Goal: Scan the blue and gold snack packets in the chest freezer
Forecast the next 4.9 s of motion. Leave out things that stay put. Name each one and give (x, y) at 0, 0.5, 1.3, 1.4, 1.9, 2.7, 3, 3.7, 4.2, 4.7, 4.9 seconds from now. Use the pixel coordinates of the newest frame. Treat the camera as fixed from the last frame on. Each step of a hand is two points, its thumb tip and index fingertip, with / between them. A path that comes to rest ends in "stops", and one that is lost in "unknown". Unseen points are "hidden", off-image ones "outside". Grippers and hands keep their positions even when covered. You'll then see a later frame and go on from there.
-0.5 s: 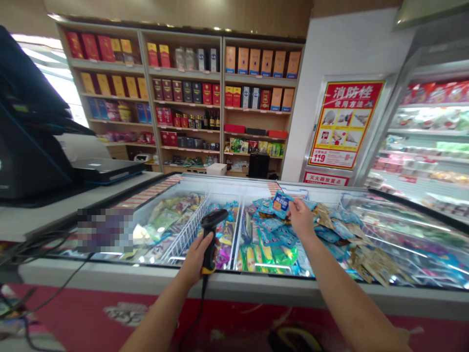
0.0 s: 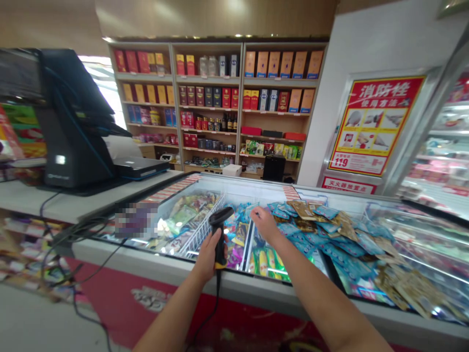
blue snack packet: (254, 212) (248, 222) (251, 217) (250, 216) (248, 217) (249, 213) (249, 214) stops
blue snack packet: hidden hidden hidden hidden hidden hidden hidden hidden (290, 231) (279, 229) (259, 226)
right hand: (253, 214)/(252, 217) (253, 232)/(247, 230) (256, 225)/(253, 219) (256, 225)/(253, 221) (255, 223)/(251, 221) (258, 224)/(252, 220) (253, 224)/(249, 218) (250, 229)/(243, 230) (289, 230)/(300, 227) (281, 225)/(285, 220) (265, 221)/(265, 216)

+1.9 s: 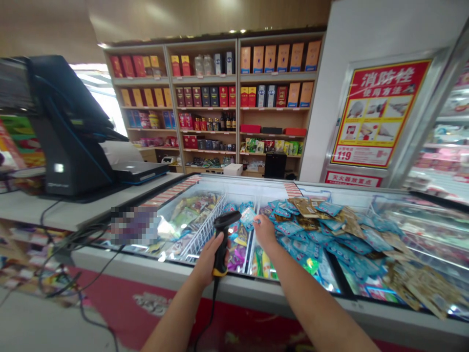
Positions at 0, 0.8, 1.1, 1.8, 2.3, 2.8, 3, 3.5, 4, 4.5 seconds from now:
blue snack packet: hidden hidden hidden hidden (291, 229) (279, 228) (258, 226) (257, 216) stops
right hand: (255, 223)/(252, 221) (258, 223)/(253, 219) (254, 223)/(249, 218) (250, 229)/(243, 230) (291, 229)/(302, 224) (282, 224)/(286, 219) (266, 220)/(266, 215) (261, 222)/(259, 213) (262, 221)/(262, 218) (264, 222)/(262, 219)

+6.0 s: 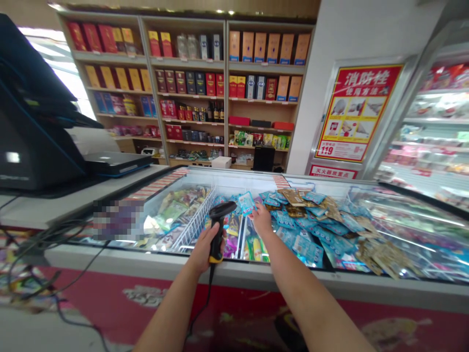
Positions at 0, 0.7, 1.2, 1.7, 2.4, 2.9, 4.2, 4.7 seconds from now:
black and yellow barcode scanner: (218, 224) (213, 221) (219, 222) (277, 216) (340, 233) (335, 234) (298, 231) (297, 230)
blue snack packet: hidden hidden hidden hidden hidden (275, 215) (258, 213) (256, 213)
left hand: (220, 223)/(225, 234) (209, 218)/(222, 229) (218, 221)/(221, 220) (257, 230)/(255, 217) (307, 253)/(298, 226) (303, 240)/(294, 226) (251, 213)/(248, 208) (254, 216)/(251, 213)
right hand: (252, 209)/(250, 204) (245, 216)/(238, 212) (220, 243)/(221, 224) (273, 238)/(273, 230) (337, 232)/(333, 230) (332, 231)/(327, 233) (292, 228)/(290, 229) (291, 228)/(288, 226)

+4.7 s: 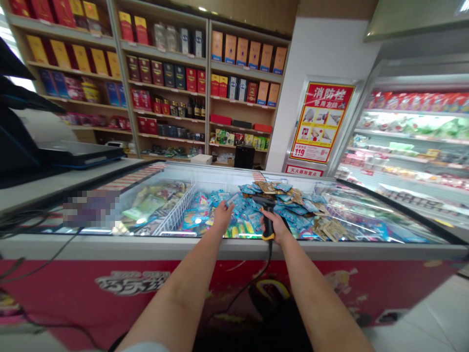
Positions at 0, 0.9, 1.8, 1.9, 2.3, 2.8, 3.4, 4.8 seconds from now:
blue snack packet: (234, 202) (239, 202) (238, 201) (238, 201) (239, 200) (239, 200) (238, 202) (224, 200)

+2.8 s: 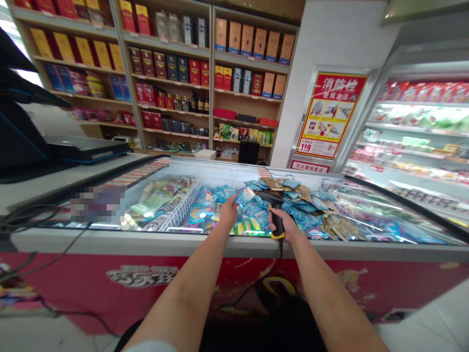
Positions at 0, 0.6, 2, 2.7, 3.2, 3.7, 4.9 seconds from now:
blue snack packet: (245, 197) (245, 198) (230, 196) (219, 190) stops
blue snack packet: hidden hidden hidden hidden (249, 208) (239, 200) (243, 199)
left hand: (235, 203)/(237, 195) (234, 203)/(237, 194) (239, 207)/(240, 201) (240, 206)/(236, 198) (253, 212)/(245, 208) (235, 203)/(234, 195) (233, 203)/(235, 199)

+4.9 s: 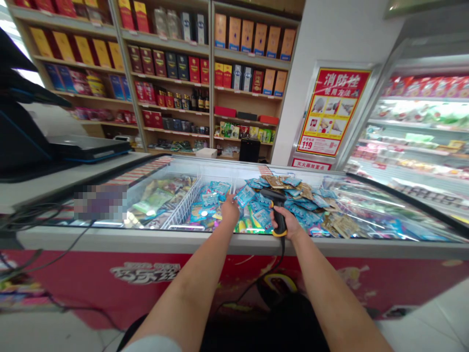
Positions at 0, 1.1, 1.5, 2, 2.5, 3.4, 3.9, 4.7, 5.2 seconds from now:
blue snack packet: (244, 197) (236, 193) (224, 195) (223, 196) hidden hidden hidden hidden hidden
blue snack packet: hidden hidden hidden (253, 210) (237, 199) (241, 199) (242, 195) (245, 192) (229, 197)
left hand: (234, 201)/(236, 196) (230, 200)/(228, 194) (231, 196)/(221, 189) (258, 217)/(252, 215) (231, 194)/(232, 191) (238, 204)/(234, 197) (236, 199)/(236, 196) (237, 200)/(238, 194) (226, 199)/(223, 194)

